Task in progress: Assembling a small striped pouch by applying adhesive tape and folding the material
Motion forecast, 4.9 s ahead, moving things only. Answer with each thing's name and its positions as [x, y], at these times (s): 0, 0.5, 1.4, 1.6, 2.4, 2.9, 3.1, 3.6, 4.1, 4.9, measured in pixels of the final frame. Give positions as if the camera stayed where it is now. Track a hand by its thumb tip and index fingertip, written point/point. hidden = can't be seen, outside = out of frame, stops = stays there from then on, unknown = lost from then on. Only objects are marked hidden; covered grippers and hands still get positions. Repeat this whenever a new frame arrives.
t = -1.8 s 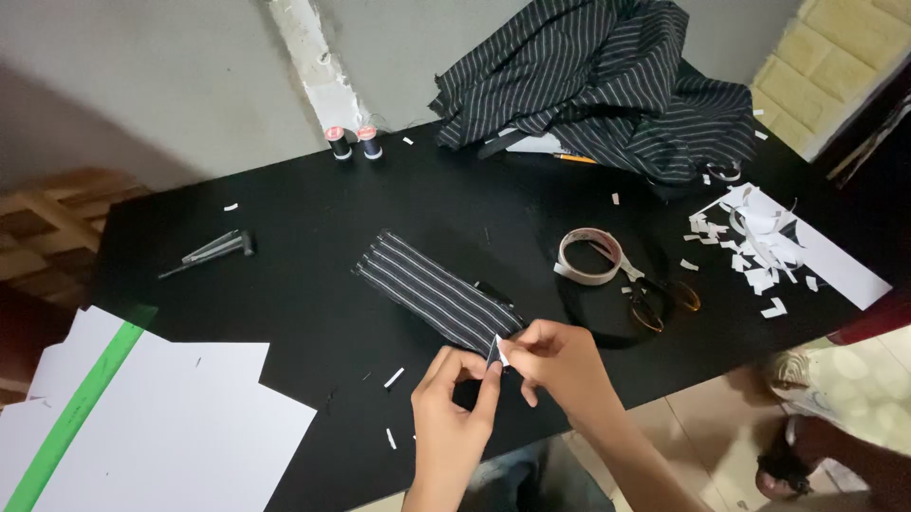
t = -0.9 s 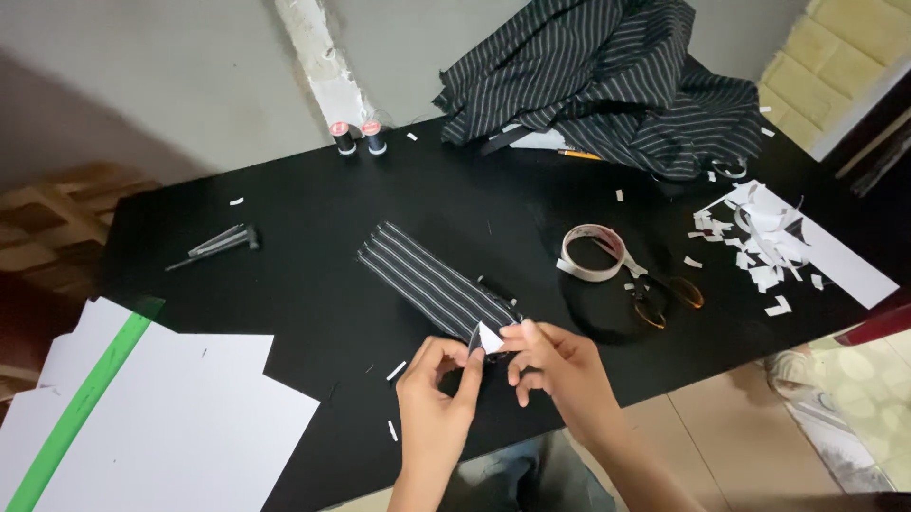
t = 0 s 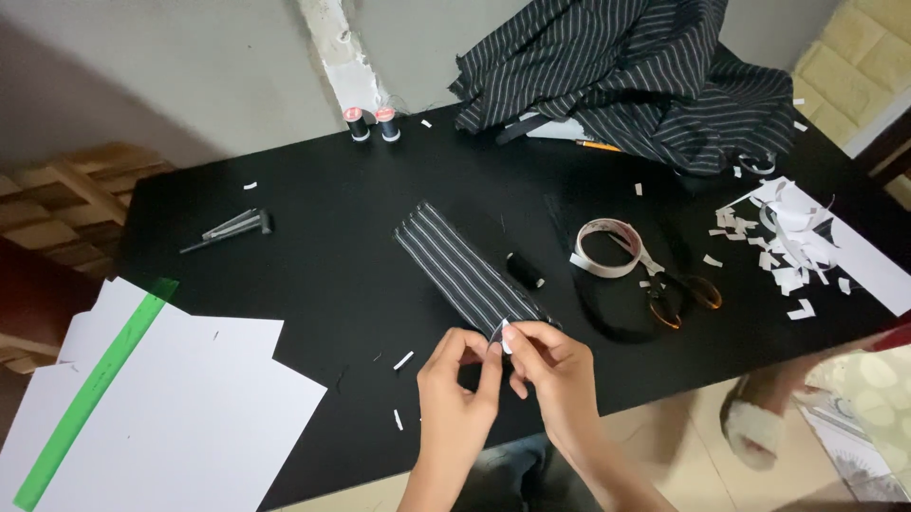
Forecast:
black striped fabric pouch: [467, 277] [464, 281] [458, 279] [460, 277] [455, 272] [431, 275] [430, 279] [476, 267] [480, 266] [475, 254]
small piece of white tape: [505, 336] [504, 331] [497, 338] [499, 336] [453, 337] [403, 332] [411, 342] [449, 328] [451, 322] [456, 312]
left hand: [493, 346]/[491, 366] [496, 348]/[491, 369] [483, 341]/[479, 355] [482, 340]/[480, 344] [434, 374]/[441, 385] [430, 341]/[438, 348] [433, 341]/[437, 345] [475, 348]/[468, 368] [449, 334]/[463, 357] [457, 323]/[468, 349]
right hand: [508, 332]/[497, 340] [507, 333]/[499, 346] [511, 344]/[495, 346] [510, 344]/[500, 343] [489, 326]/[469, 311] [481, 339]/[460, 323] [480, 341]/[464, 329] [474, 339]/[461, 311] [470, 336]/[457, 310] [466, 311]/[456, 299]

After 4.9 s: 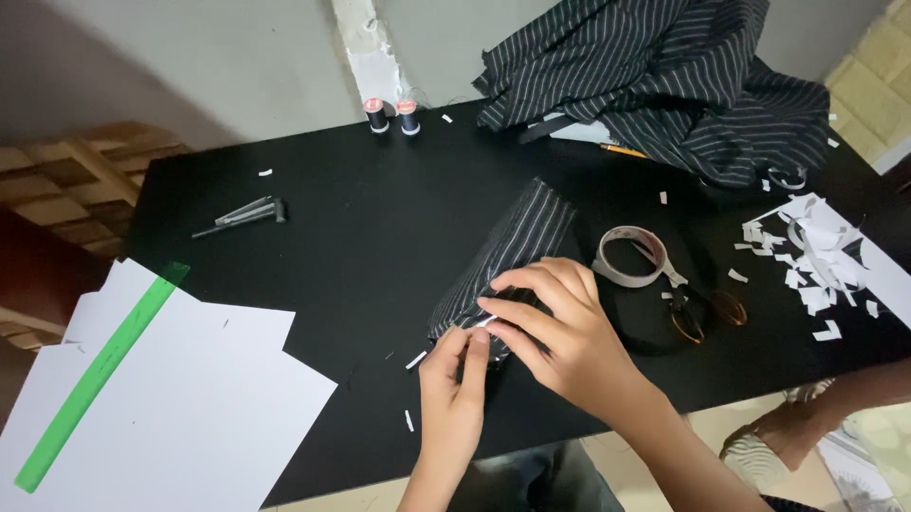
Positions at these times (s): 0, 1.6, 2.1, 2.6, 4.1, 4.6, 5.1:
black striped fabric pouch: [507, 263] [523, 262] [524, 264] [525, 271] [531, 276] [520, 282] [503, 267]
small piece of white tape: [484, 323] [486, 298] [498, 299] [505, 310] [521, 328] [519, 319] [467, 307]
left hand: [480, 333]/[490, 359] [475, 313]/[485, 319] [484, 318]/[494, 314] [492, 331]/[501, 326] [520, 337]/[530, 340] [498, 334]/[508, 333] [455, 322]/[467, 324]

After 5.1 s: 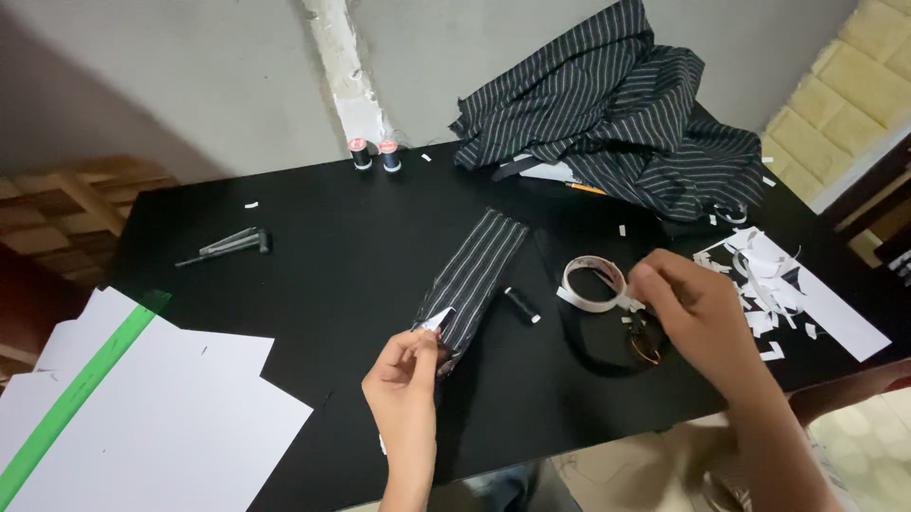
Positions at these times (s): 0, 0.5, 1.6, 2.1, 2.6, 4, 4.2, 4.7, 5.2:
black striped fabric pouch: [470, 284] [472, 285] [468, 305] [470, 302] [467, 293] [453, 292] stops
roll of white adhesive tape: [592, 283] [592, 283] [592, 283] [592, 283] [592, 283] [596, 301] [606, 306] [603, 294] [602, 277]
orange-handled scissors: [642, 326] [642, 326] [642, 326] [642, 326] [642, 326] [642, 326] [650, 317] [647, 313] [698, 312]
left hand: [428, 335]/[439, 337] [422, 336]/[431, 337] [413, 332]/[428, 342] [434, 339]/[442, 330] [419, 327]/[440, 320] [580, 318]/[575, 322] [580, 316]/[578, 321] [574, 288]/[572, 288] [580, 262]/[573, 267]
right hand: [638, 273]/[634, 299] [518, 318]/[501, 291] [444, 366]/[433, 297] [447, 361]/[439, 295] [465, 343]/[453, 291] [618, 314]/[613, 303] [658, 322]/[672, 313] [645, 343]/[674, 328] [690, 323]/[692, 340]

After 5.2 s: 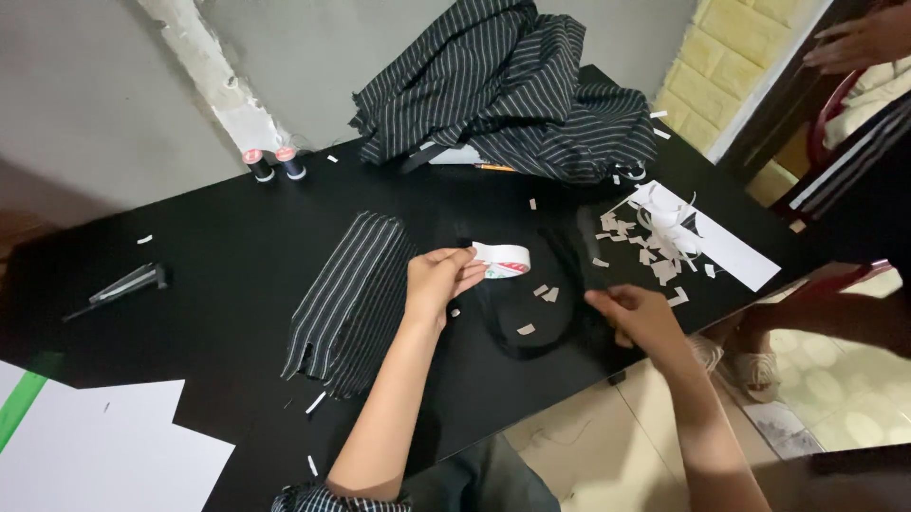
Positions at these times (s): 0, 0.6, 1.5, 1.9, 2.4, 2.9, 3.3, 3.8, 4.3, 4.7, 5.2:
roll of white adhesive tape: [501, 260] [502, 258] [504, 260] [503, 261] [503, 269] [500, 284] stops
orange-handled scissors: [598, 277] [496, 324] [491, 307] [490, 309] [487, 316] [496, 307] [521, 271] [509, 274] stops
small piece of white tape: hidden hidden hidden hidden hidden [446, 280] [404, 327] [434, 339] [436, 338] [427, 325] [388, 325]
left hand: [477, 249]/[475, 253] [471, 254]/[470, 257] [475, 260]/[471, 264] [472, 262]/[468, 264] [468, 265]/[467, 268] [431, 287]/[446, 284] [367, 348]/[402, 335] [397, 373]/[436, 347] [315, 393]/[302, 389] [301, 378]/[297, 379] [283, 391]/[290, 376]
right hand: [591, 290]/[599, 305] [505, 329]/[486, 372] [480, 342]/[482, 352] [474, 322]/[486, 353] [476, 325]/[472, 358] [477, 316]/[491, 352] [522, 304]/[543, 263] [450, 347]/[437, 345] [444, 342]/[443, 359] [442, 345]/[434, 336] [403, 355]/[397, 330]

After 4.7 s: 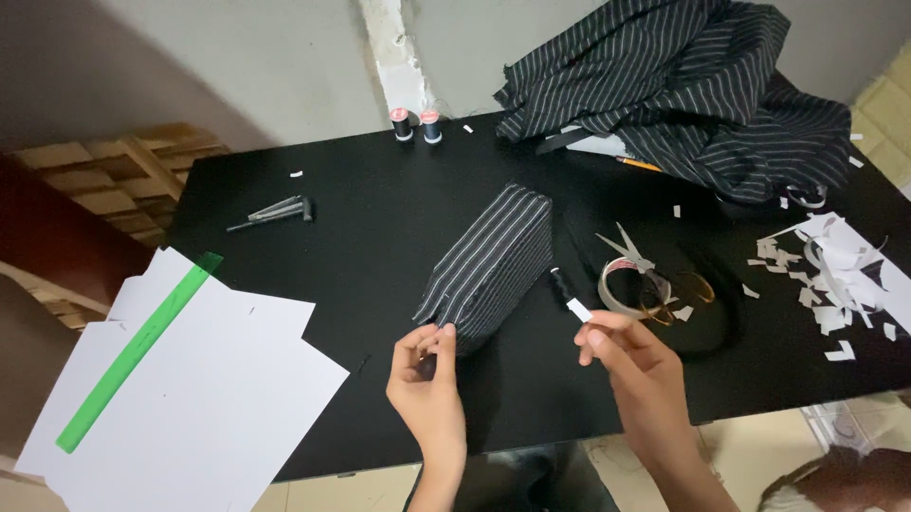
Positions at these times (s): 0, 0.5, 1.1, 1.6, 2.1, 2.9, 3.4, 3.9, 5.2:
black striped fabric pouch: [487, 266] [489, 268] [514, 276] [516, 281] [520, 280] [518, 265] [520, 263] [513, 257] [525, 271]
small piece of white tape: [579, 310] [543, 300] [517, 346] [528, 352] [527, 344] [493, 320] [496, 317] [484, 309] [507, 330]
left hand: [446, 330]/[440, 330] [426, 337]/[431, 325] [494, 360]/[522, 359] [511, 366]/[532, 347] [532, 356]/[520, 373] [502, 326]/[495, 307] [507, 325]/[500, 302] [494, 312]/[493, 298] [523, 332]/[521, 328]
right hand: [595, 334]/[583, 323] [555, 333]/[550, 308] [534, 356]/[548, 310] [540, 355]/[570, 299] [544, 351]/[591, 300] [528, 320]/[524, 329] [519, 318]/[509, 298] [509, 313]/[500, 286] [519, 328]/[520, 336]

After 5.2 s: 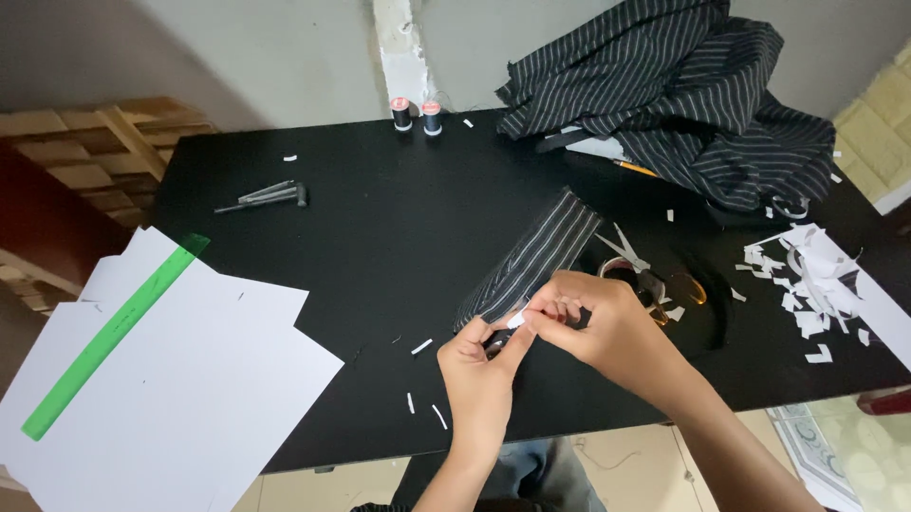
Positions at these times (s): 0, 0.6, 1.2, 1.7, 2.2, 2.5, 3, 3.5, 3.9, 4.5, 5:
black striped fabric pouch: [530, 265] [533, 261] [526, 263] [525, 263] [532, 270] [528, 272] [540, 266] [544, 268] [542, 265] [545, 267] [554, 271]
small piece of white tape: [517, 320] [520, 322] [533, 316] [523, 309] [529, 313] [530, 317] [535, 323] [535, 321] [539, 326] [539, 319] [558, 322]
left hand: [532, 322]/[530, 319] [536, 324]/[536, 318] [530, 322]/[531, 327] [521, 320]/[520, 308] [526, 321]/[521, 320] [527, 325]/[512, 331] [531, 325]/[530, 318] [530, 328]/[477, 373] [528, 336]/[491, 376] [532, 333]/[535, 344] [547, 339]/[556, 337]
right hand: [530, 318]/[531, 326] [533, 323]/[539, 322] [538, 317]/[558, 305] [527, 335]/[534, 339] [544, 332]/[546, 343] [541, 331]/[547, 325] [544, 337]/[549, 337] [551, 333]/[537, 318] [565, 327]/[549, 313] [560, 327]/[547, 318] [559, 336]/[562, 327]

